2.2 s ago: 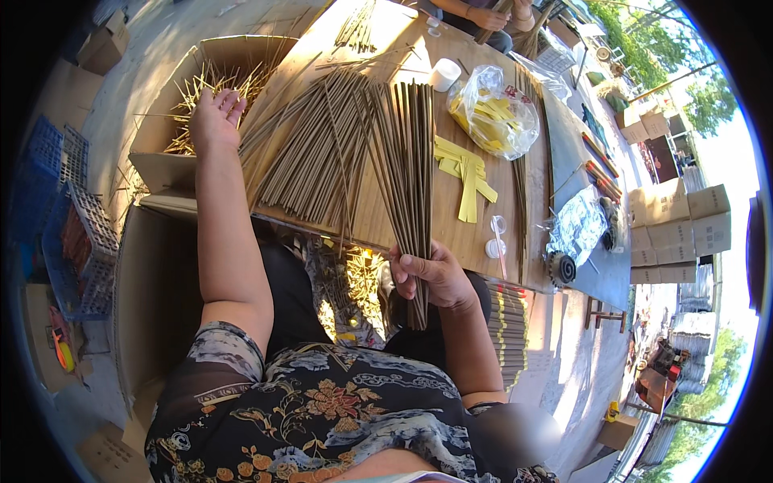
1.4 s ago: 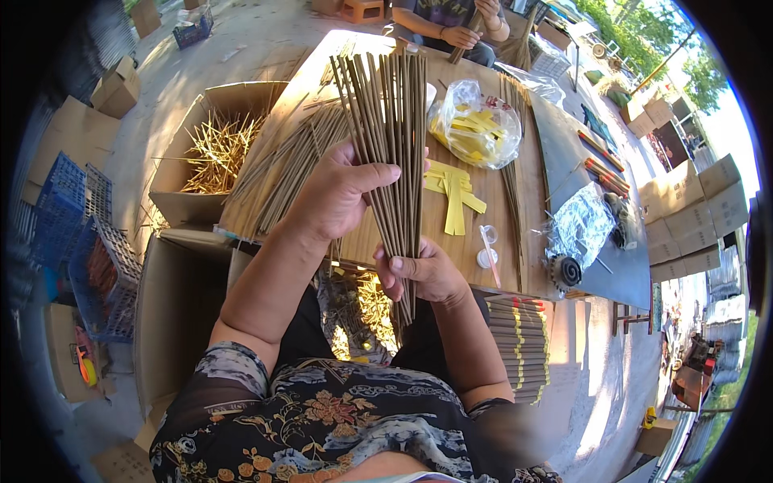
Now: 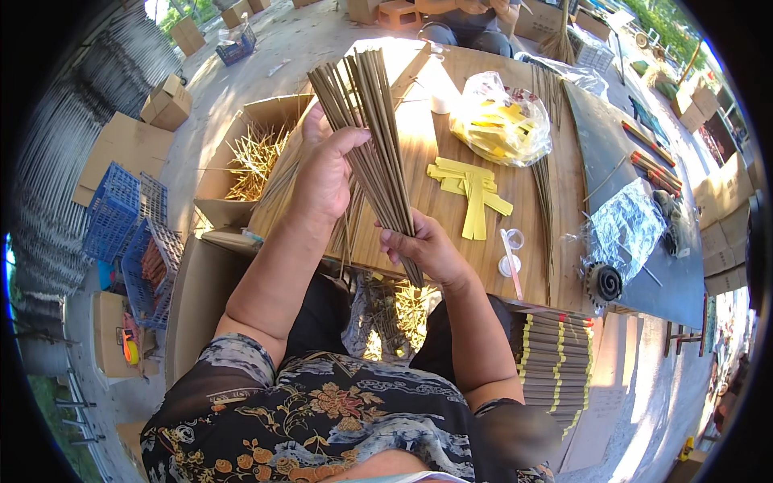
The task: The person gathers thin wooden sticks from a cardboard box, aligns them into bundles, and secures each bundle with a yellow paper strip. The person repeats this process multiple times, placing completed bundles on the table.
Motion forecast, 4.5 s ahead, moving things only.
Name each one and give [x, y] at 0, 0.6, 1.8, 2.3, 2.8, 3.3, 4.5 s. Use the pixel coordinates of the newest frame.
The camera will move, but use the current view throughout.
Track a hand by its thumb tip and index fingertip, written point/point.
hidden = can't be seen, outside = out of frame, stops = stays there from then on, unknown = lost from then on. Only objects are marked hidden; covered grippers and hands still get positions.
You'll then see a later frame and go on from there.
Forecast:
large bundle of thin brown sticks: [382, 175] [388, 172] [384, 179] [400, 177] [379, 165] [393, 158] [342, 197]
left hand: [362, 132]/[339, 97] [367, 144]/[372, 120] [221, 55]/[227, 46] [182, 107]/[169, 109] [398, 152]/[413, 138] [422, 171]/[417, 159] [346, 159]/[347, 178]

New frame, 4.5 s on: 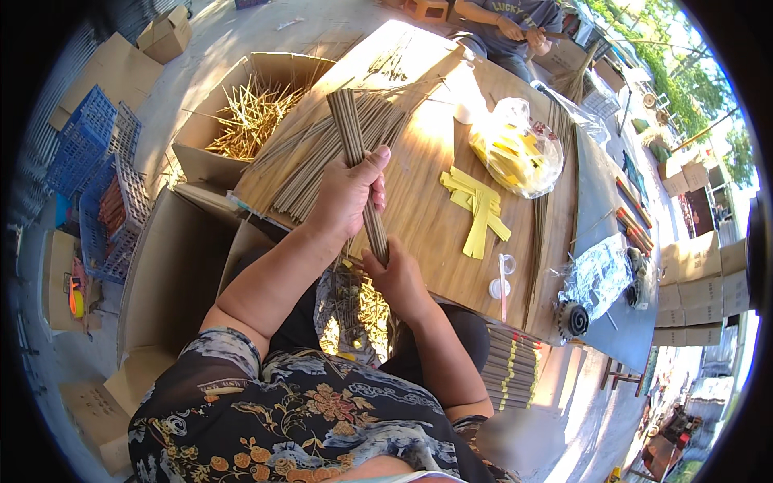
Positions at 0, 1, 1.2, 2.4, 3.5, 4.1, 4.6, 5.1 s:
large bundle of thin brown sticks: [364, 187] [335, 229] [338, 230] [324, 215] [306, 193] [325, 197] [295, 190] [292, 187]
single thin brown stick: hidden hidden hidden hidden hidden [328, 155] [357, 174] [375, 182]
left hand: [385, 149]/[378, 170] [321, 126]/[324, 146] [323, 127]/[325, 148] [317, 129]/[318, 153] [292, 115]/[294, 138] [313, 124]/[326, 139] [277, 112]/[282, 127] [276, 112]/[280, 128]
right hand: [366, 253]/[376, 256] [337, 273]/[342, 285] [339, 269]/[347, 281] [318, 255]/[328, 263] [394, 203]/[404, 216] [349, 237]/[356, 240] [366, 212]/[383, 219] [375, 208]/[380, 215]

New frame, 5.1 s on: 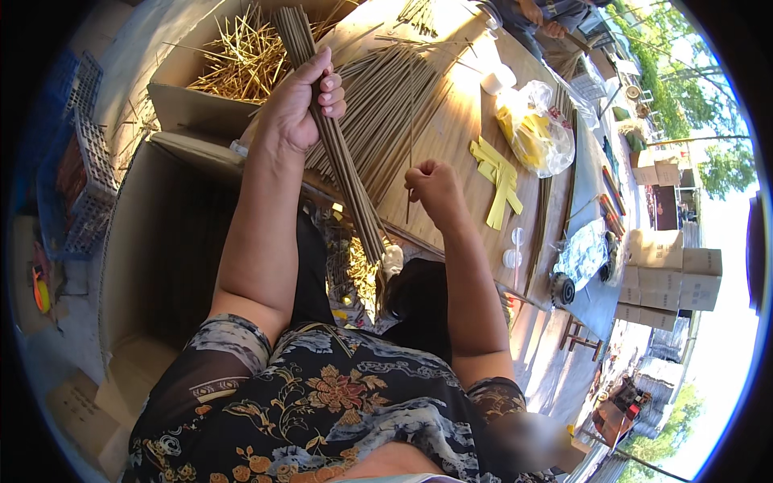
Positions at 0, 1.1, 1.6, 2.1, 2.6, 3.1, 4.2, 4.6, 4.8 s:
large bundle of thin brown sticks: [335, 142] [339, 146] [349, 152] [372, 165] [373, 164] [400, 125] [470, 194] [450, 250] [458, 299]
small bunch of thin brown sticks: hidden [403, 129] [411, 134] [431, 135] [383, 152] hidden hidden hidden hidden
left hand: [325, 48]/[328, 68] [327, 49]/[332, 69] [346, 57]/[347, 78] [376, 79]/[391, 99] [377, 76]/[386, 91] [434, 85]/[428, 93] [522, 135]/[507, 141] [507, 170]/[484, 185] [519, 221]/[496, 233]
right hand: [409, 171]/[411, 178] [392, 127]/[402, 141] [404, 134]/[412, 148] [425, 137]/[431, 151] [386, 162]/[394, 171] [378, 184]/[394, 159] [436, 228]/[442, 240] [421, 275]/[421, 275] [424, 326]/[423, 327]

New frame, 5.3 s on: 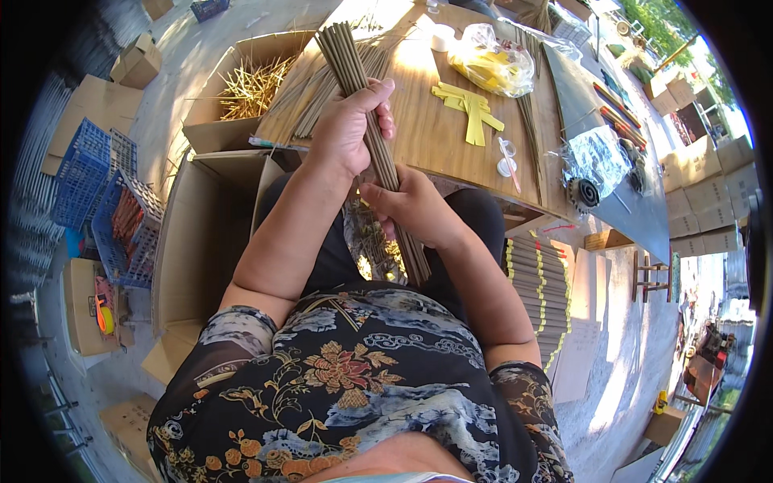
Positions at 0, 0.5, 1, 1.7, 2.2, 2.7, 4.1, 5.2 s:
large bundle of thin brown sticks: [379, 157] [367, 159] [363, 162] [358, 165] [354, 161] [349, 162] [357, 133] [340, 149]
left hand: [385, 76]/[382, 86] [364, 83]/[369, 95] [353, 81]/[359, 96] [344, 84]/[350, 99] [344, 83]/[341, 99] [337, 81]/[333, 97] [343, 125]/[343, 125] [300, 96]/[330, 95]
right hand: [367, 190]/[381, 193] [356, 195]/[371, 197] [352, 203]/[370, 204] [350, 205]/[365, 208] [350, 200]/[365, 206] [350, 195]/[363, 202] [360, 178]/[375, 178] [337, 195]/[354, 203]

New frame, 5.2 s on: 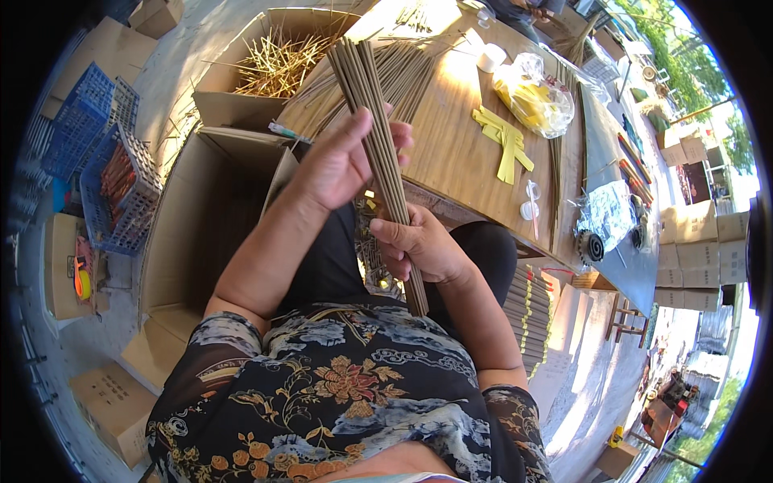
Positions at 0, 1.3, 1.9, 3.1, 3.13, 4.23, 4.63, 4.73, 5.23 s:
large bundle of thin brown sticks: [386, 175] [379, 196] [377, 187] [366, 196] [366, 196] [357, 193] [356, 190] [357, 190] [357, 184]
left hand: [354, 103]/[384, 107] [370, 94]/[371, 118] [386, 108]/[377, 128] [346, 96]/[353, 114] [347, 96]/[353, 115] [335, 96]/[333, 117] [344, 106]/[334, 131] [342, 103]/[333, 127] [357, 125]/[359, 152]
right hand: [375, 226]/[389, 236] [370, 241]/[380, 254] [370, 222]/[387, 229] [362, 250]/[374, 255] [362, 248]/[373, 254] [360, 240]/[378, 240] [356, 246]/[373, 249] [363, 231]/[381, 233] [357, 233]/[371, 234]

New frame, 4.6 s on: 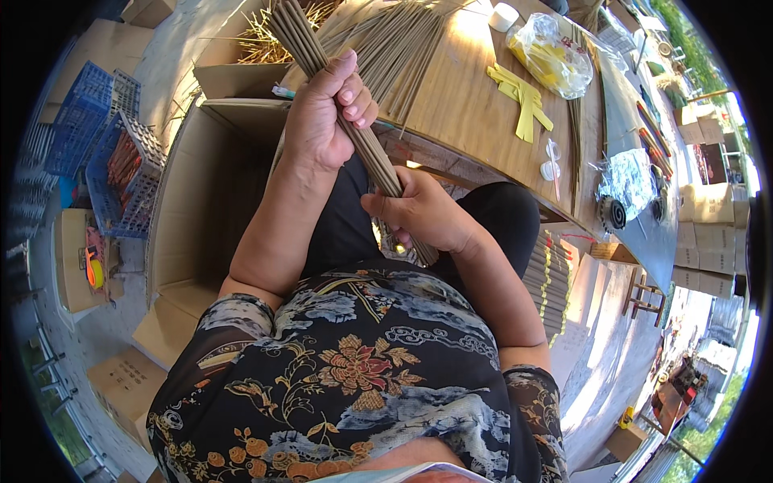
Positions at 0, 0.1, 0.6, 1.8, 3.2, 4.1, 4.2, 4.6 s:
large bundle of thin brown sticks: [366, 142] [367, 143] [367, 137] [371, 112] [392, 130] [398, 135] [399, 134] [392, 136]
left hand: [349, 54]/[339, 81] [347, 53]/[338, 78] [364, 75]/[368, 103] [323, 61]/[362, 63] [366, 87]/[383, 80] [373, 94]/[377, 99] [373, 99]/[370, 110] [363, 98]/[366, 113]
right hand: [368, 203]/[386, 206] [376, 188]/[395, 189] [369, 190]/[384, 191] [372, 182]/[388, 188] [402, 199]/[412, 208] [405, 203]/[415, 210] [403, 202]/[415, 211] [395, 206]/[410, 214]

